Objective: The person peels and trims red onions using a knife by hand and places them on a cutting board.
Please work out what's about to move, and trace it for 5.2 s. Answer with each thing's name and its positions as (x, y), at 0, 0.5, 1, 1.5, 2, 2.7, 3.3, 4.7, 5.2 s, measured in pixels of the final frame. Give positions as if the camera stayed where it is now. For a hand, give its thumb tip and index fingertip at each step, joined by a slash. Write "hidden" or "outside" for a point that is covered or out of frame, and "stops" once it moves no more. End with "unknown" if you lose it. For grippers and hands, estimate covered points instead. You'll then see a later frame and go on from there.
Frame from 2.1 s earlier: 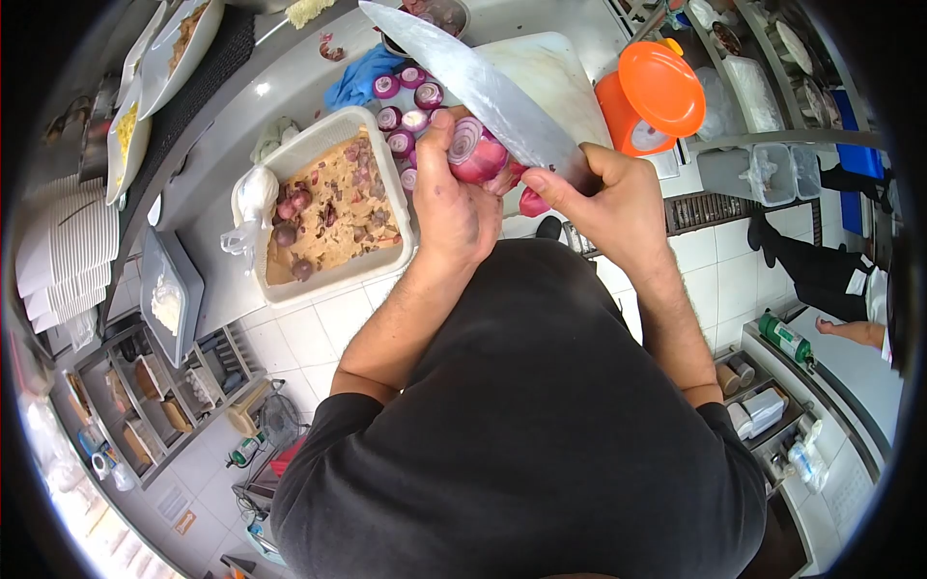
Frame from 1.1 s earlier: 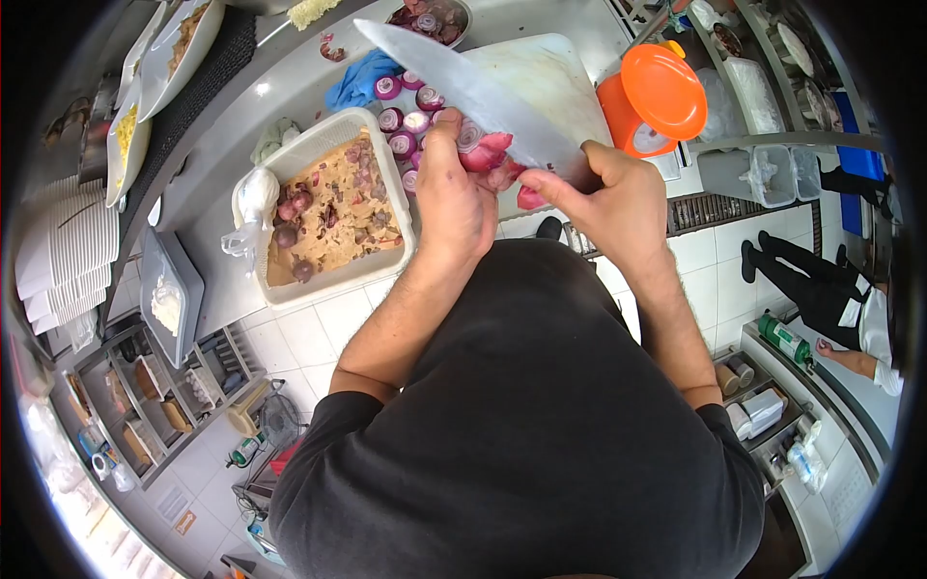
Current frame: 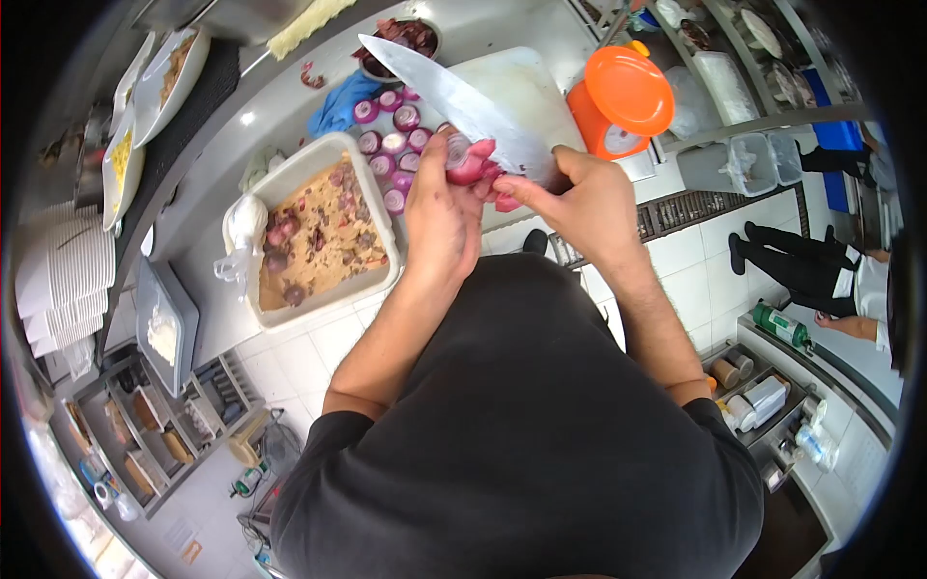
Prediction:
large chef's knife with yellow handle: (485, 119) (482, 125) (487, 134) (490, 139) (491, 137) (536, 137) (531, 131) (472, 131) (469, 129)
trimmed red onion: (465, 159) (456, 169) (459, 162) (473, 173) (463, 169) (429, 150) (437, 154) (453, 166) (452, 167)
left hand: (430, 138)/(465, 130) (440, 147)/(463, 138) (441, 139)/(471, 136) (466, 146)/(485, 144) (451, 137)/(474, 132) (411, 143)/(421, 137) (423, 147)/(429, 145) (434, 138)/(461, 144) (427, 136)/(456, 148)
right hand: (495, 193)/(563, 194) (496, 192)/(557, 191) (500, 178)/(554, 191) (511, 184)/(558, 197) (511, 188)/(569, 202) (549, 157)/(557, 178) (549, 155)/(562, 163) (504, 195)/(534, 186) (496, 193)/(531, 190)

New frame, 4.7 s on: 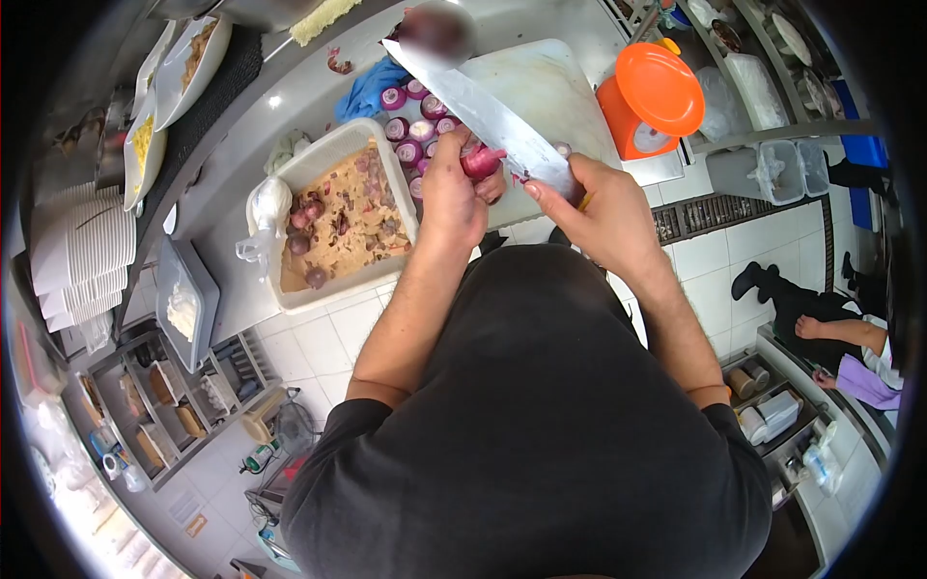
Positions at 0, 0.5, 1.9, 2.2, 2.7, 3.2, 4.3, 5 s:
large chef's knife with yellow handle: (500, 123) (497, 120) (506, 114) (500, 118) (490, 127) (526, 106) (512, 122) (504, 122)
trimmed red onion: (479, 158) (478, 158) (484, 157) (485, 156) (487, 168) (508, 170) (492, 170) (492, 167)
left hand: (461, 128)/(488, 135) (454, 127)/(483, 140) (467, 137)/(490, 154) (459, 130)/(487, 144) (462, 135)/(485, 145) (495, 142)/(514, 157) (477, 142)/(506, 160) (471, 138)/(501, 146)
right hand: (530, 190)/(561, 181) (522, 187)/(558, 185) (533, 186)/(571, 184) (528, 191)/(573, 194) (508, 205)/(569, 192) (525, 177)/(577, 190) (530, 192)/(566, 204) (520, 193)/(560, 199)

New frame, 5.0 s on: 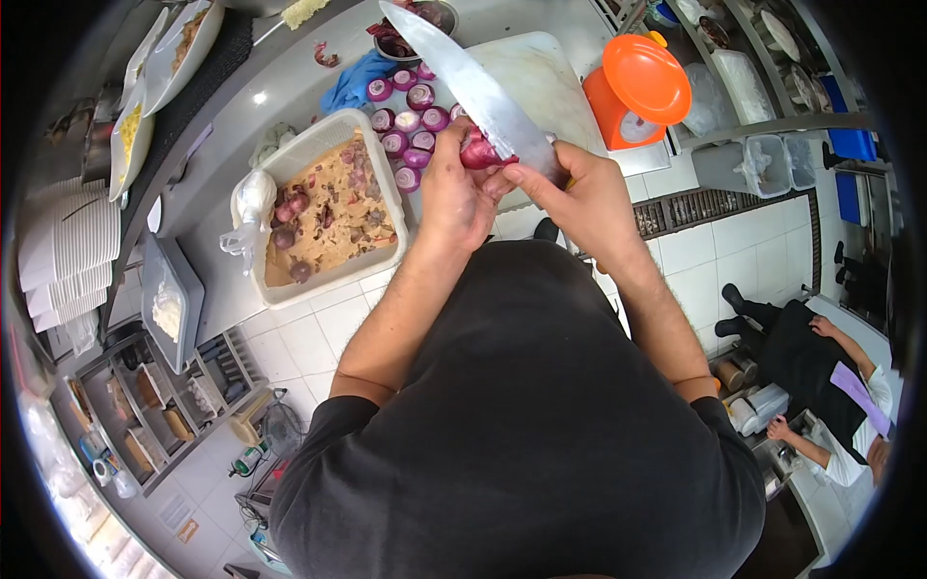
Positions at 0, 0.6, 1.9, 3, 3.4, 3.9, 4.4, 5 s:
large chef's knife with yellow handle: (492, 104) (486, 104) (514, 94) (490, 90) (487, 93) (486, 100) (552, 119) (567, 153)
trimmed red onion: (479, 149) (478, 150) (466, 147) (480, 146) (482, 151) (481, 148) (470, 114) (797, 189)
left hand: (459, 120)/(489, 128) (451, 118)/(482, 124) (454, 122)/(484, 130) (462, 118)/(486, 122) (463, 123)/(489, 125) (464, 115)/(489, 114) (455, 99)/(460, 99) (815, 197)/(812, 140)
right hand: (509, 173)/(548, 182) (503, 174)/(547, 173) (530, 158)/(564, 175) (503, 164)/(564, 172) (500, 167)/(557, 169) (508, 164)/(539, 164) (543, 148)/(568, 153) (548, 161)/(576, 173)

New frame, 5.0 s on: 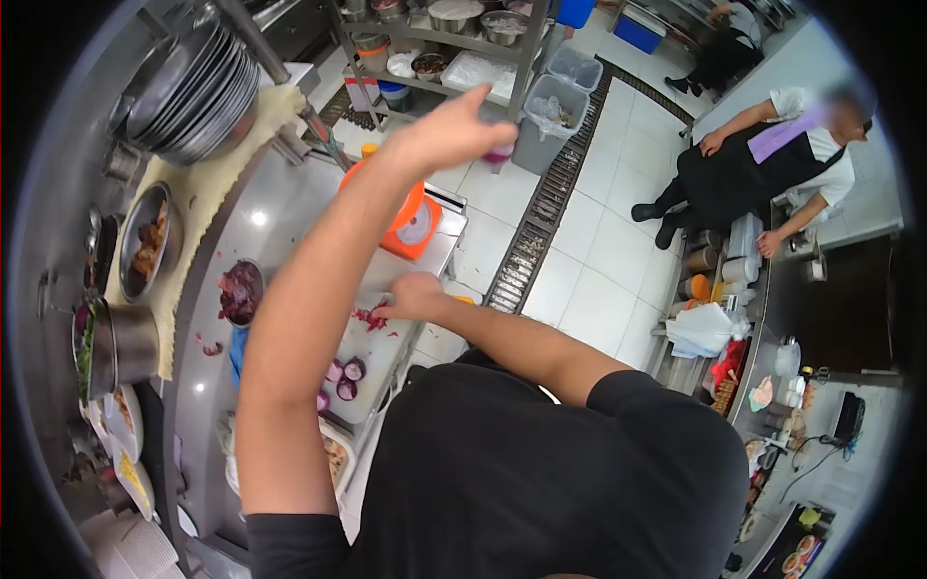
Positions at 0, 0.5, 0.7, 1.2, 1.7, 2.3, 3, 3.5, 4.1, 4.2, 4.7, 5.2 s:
large chef's knife with yellow handle: (384, 298) (368, 298) (362, 297) (358, 295) (367, 283) (404, 293) (336, 318) (337, 290) (387, 290) (426, 240) (496, 75) (502, 60)
trimmed red onion: (497, 149) (491, 127) (350, 272) (262, 330) (275, 325) (288, 319) stops
bunch of red onion peels: (371, 317) (371, 317) (371, 317) (371, 317) (371, 317) (373, 312) (295, 285) hidden hidden hidden hidden hidden
left hand: (508, 136)/(481, 91) (505, 126)/(467, 89) (352, 258)/(347, 242) (264, 323)/(256, 324) (288, 312)/(279, 308) (388, 306)/(345, 288) (315, 295)/(307, 274) (243, 289)/(233, 276) (249, 334)/(232, 328) (260, 341)/(244, 336) (319, 365)/(297, 362) (351, 404)/(328, 400)
right hand: (375, 318)/(405, 301) (379, 311)/(401, 290) (374, 315)/(401, 295) (369, 315)/(405, 299) (398, 303)/(403, 289) (427, 316)/(426, 308) (353, 341)/(351, 333) (355, 314)/(353, 300) (419, 324)/(412, 306) (456, 283)/(449, 279) (497, 81)/(494, 84) (502, 67)/(498, 69)

